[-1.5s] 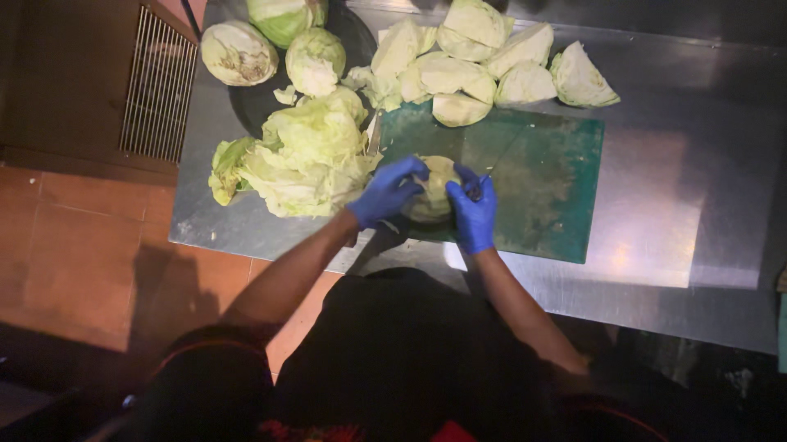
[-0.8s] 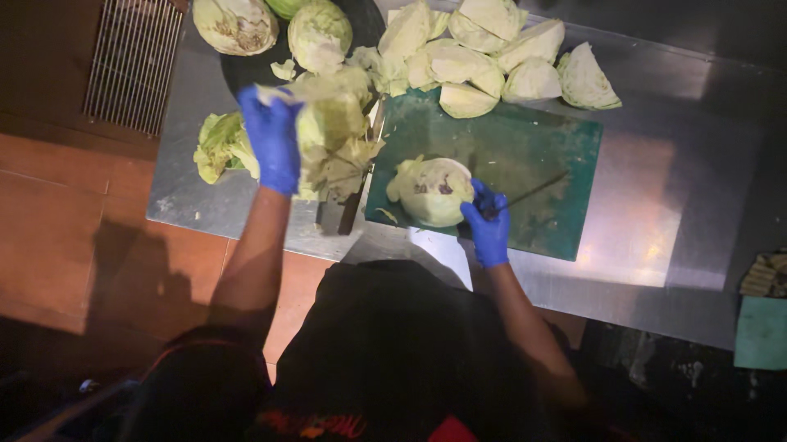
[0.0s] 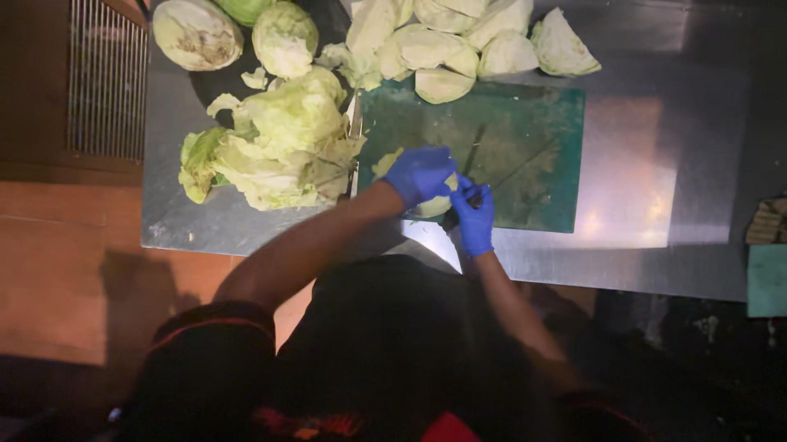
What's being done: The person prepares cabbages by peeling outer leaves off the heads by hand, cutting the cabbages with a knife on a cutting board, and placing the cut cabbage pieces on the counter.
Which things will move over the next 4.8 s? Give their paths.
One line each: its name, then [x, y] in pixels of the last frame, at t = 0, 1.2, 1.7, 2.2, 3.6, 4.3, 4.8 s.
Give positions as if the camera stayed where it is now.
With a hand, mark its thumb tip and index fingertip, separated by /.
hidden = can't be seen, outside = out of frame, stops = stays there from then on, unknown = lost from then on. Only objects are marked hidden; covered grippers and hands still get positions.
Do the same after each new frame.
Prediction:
pale green cabbage head: [429, 192] [400, 186] [401, 182] [409, 181] [396, 161] [407, 165] [393, 171]
long round-tipped knife: [510, 176] [478, 136] [461, 129] [469, 132] [480, 136] [484, 110] [436, 115]
left hand: [452, 189]/[454, 160] [383, 150]/[395, 146] [376, 137]/[386, 131] [384, 157]/[386, 150] [383, 149]/[380, 108] [393, 169]/[405, 136] [375, 162]/[374, 156]
right hand: [452, 194]/[465, 198] [440, 177]/[447, 169] [424, 165]/[434, 156] [434, 157]/[446, 159] [443, 156]/[445, 152] [438, 160]/[439, 152] [414, 171]/[426, 150]

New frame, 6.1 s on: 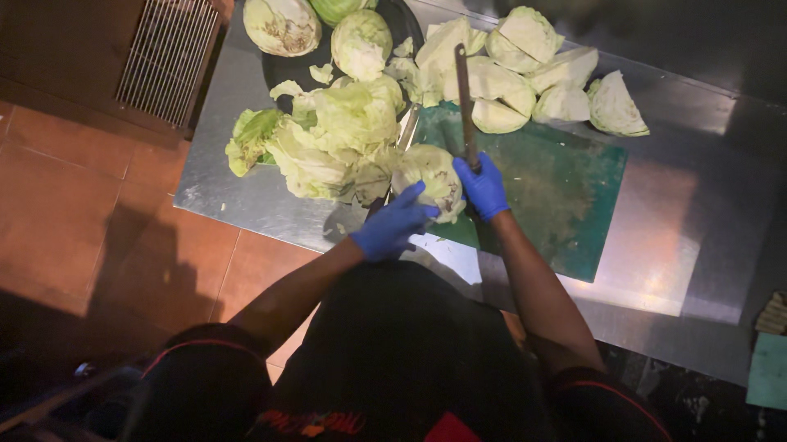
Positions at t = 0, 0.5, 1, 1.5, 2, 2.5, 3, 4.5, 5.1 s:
pale green cabbage head: [428, 182] [428, 181] [431, 184] [434, 182] [426, 178] [424, 176] [435, 174] [459, 199] [457, 198]
long round-tipped knife: [466, 113] [467, 112] [467, 119] [450, 105] [424, 104] [455, 110] [469, 120] [510, 137] [508, 144]
blemished cabbage leaf: hidden hidden hidden hidden [413, 201] [353, 118] [363, 110] stops
left hand: [416, 239]/[432, 215] [377, 189]/[365, 150] [448, 199]/[448, 186] [430, 207]/[437, 195] [422, 241]/[419, 226] [342, 142]/[334, 144] [439, 152]/[422, 110] [427, 187]/[437, 148] [427, 157]/[431, 150]
right hand: [456, 162]/[463, 162] [457, 164]/[466, 168] [456, 167]/[469, 178] [447, 155]/[464, 161] [430, 163]/[450, 154] [443, 162]/[462, 168] [455, 170]/[470, 179] [487, 184]/[498, 193] [488, 190]/[494, 199]

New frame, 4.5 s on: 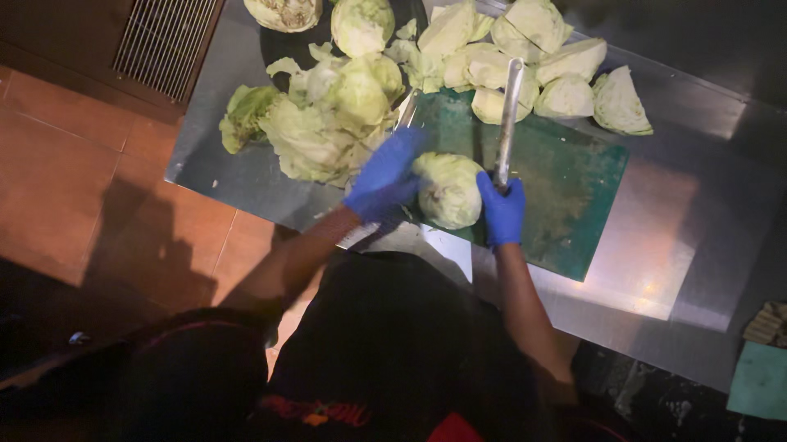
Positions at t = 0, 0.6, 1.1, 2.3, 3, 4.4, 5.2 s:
pale green cabbage head: [450, 190] [449, 190] [446, 186] [449, 185] [470, 196] [501, 196] [497, 210]
long round-tipped knife: [508, 129] [506, 136] [504, 135] [506, 144] [534, 159] [571, 146] [567, 176]
left hand: [418, 177]/[430, 136] [421, 144]/[425, 137] [406, 143]/[377, 97] [359, 99]/[359, 89] [452, 176]/[442, 176] [487, 192]/[487, 178] [480, 188]/[483, 173]
right hand: [480, 177]/[491, 186] [481, 183]/[487, 193] [478, 182]/[485, 195] [480, 189]/[488, 201] [507, 201]/[508, 208] [539, 188]/[547, 191] [531, 219]/[534, 216]

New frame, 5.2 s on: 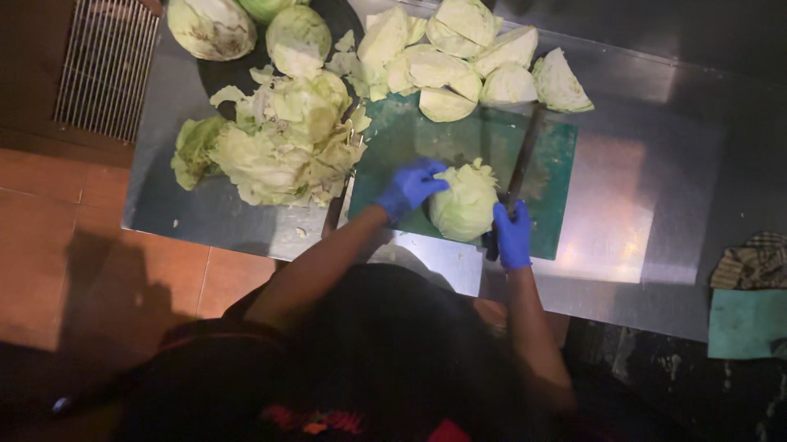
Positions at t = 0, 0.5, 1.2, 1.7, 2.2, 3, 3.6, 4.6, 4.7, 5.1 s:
pale green cabbage head: [464, 203] [461, 210] [454, 207] [459, 205] [440, 200] [452, 190] [460, 192] [462, 194] [460, 193] [468, 195]
long round-tipped knife: [523, 160] [518, 175] [531, 181] [545, 181] [516, 182] [487, 203] [484, 190] [479, 204] [479, 204] [485, 205]
large pale cabbage leaf: [453, 182] [326, 98] [294, 74] stops
left hand: [443, 185]/[443, 170] [311, 113]/[314, 123] [444, 204]/[446, 175] [434, 171]/[444, 170] [425, 224]/[423, 176] [437, 184]/[435, 160] [431, 178]/[449, 179] [437, 174]/[444, 161] [437, 174]/[445, 163] [448, 186]/[457, 175]
right hand: [496, 206]/[499, 202] [497, 216]/[494, 215] [498, 215]/[498, 211] [497, 204]/[502, 201] [472, 217]/[480, 210] [467, 249]/[471, 245] [471, 236]/[475, 232] [464, 237]/[461, 249] [461, 241]/[458, 250] [468, 239]/[463, 248]

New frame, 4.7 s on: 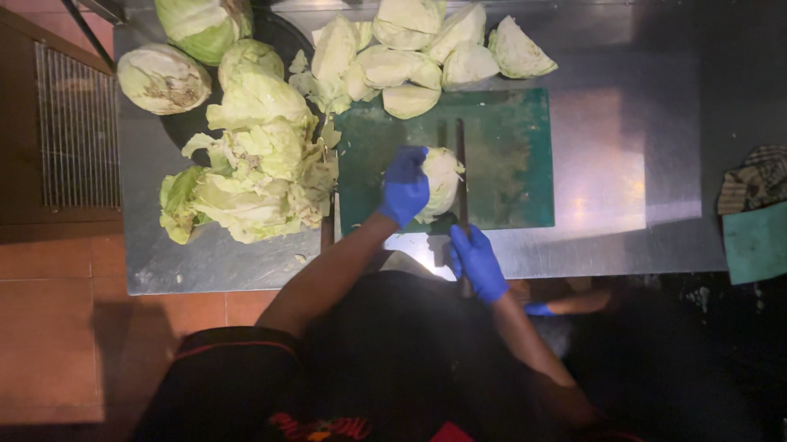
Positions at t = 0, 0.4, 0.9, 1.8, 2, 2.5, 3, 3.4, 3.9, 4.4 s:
pale green cabbage head: [430, 183] [439, 184] [427, 187] [402, 187] [416, 182] [401, 173] [401, 173] [401, 173] [436, 176] [409, 188]
long round-tipped knife: [462, 189] [469, 189] [472, 158] [330, 88] [388, 93] [407, 119] [413, 122] [459, 144] [494, 175] [451, 190]
left hand: [416, 168]/[421, 156] [429, 178]/[436, 165] [422, 179]/[426, 163] [424, 169]/[425, 146] [426, 153]/[429, 144] [414, 153]/[387, 103] [270, 124]/[199, 85] [305, 117]/[252, 71] [437, 207]/[431, 145] [411, 216]/[396, 164]
right hand: [453, 230]/[452, 238] [459, 226]/[457, 236] [459, 204]/[462, 214] [356, 161]/[367, 168] [401, 172]/[407, 184] [415, 200]/[411, 197] [419, 203]/[412, 196] [453, 215]/[447, 211] [478, 228]/[475, 234] [451, 236]/[466, 224]

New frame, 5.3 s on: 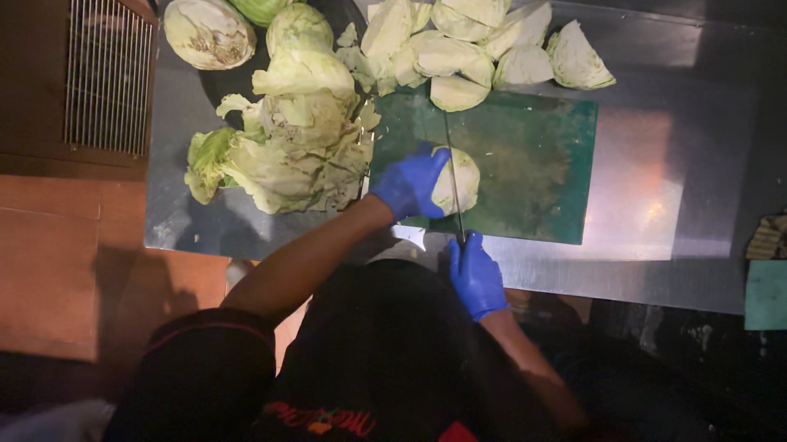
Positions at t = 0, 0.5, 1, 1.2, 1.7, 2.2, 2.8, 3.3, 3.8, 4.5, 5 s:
long round-tipped knife: [456, 194] [457, 195] [457, 198] [456, 200] [459, 206] [457, 206] [454, 204] [448, 184] [467, 200] [464, 208] [457, 209]
left hand: [445, 209]/[446, 154] [440, 213]/[447, 157] [438, 214]/[443, 160] [442, 212]/[443, 158] [438, 216]/[443, 165] [437, 216]/[442, 167] [432, 214]/[438, 168] [437, 207]/[441, 159] [451, 215]/[456, 171] [438, 224]/[447, 177] [432, 221]/[436, 176]
right hand: [453, 245]/[467, 237] [455, 249]/[470, 242] [454, 251]/[467, 247] [455, 251]/[470, 249] [462, 262]/[478, 255] [459, 263]/[476, 260] [457, 259]/[475, 258] [450, 243]/[471, 229] [463, 257]/[483, 254] [461, 268]/[478, 261] [462, 276]/[464, 261]

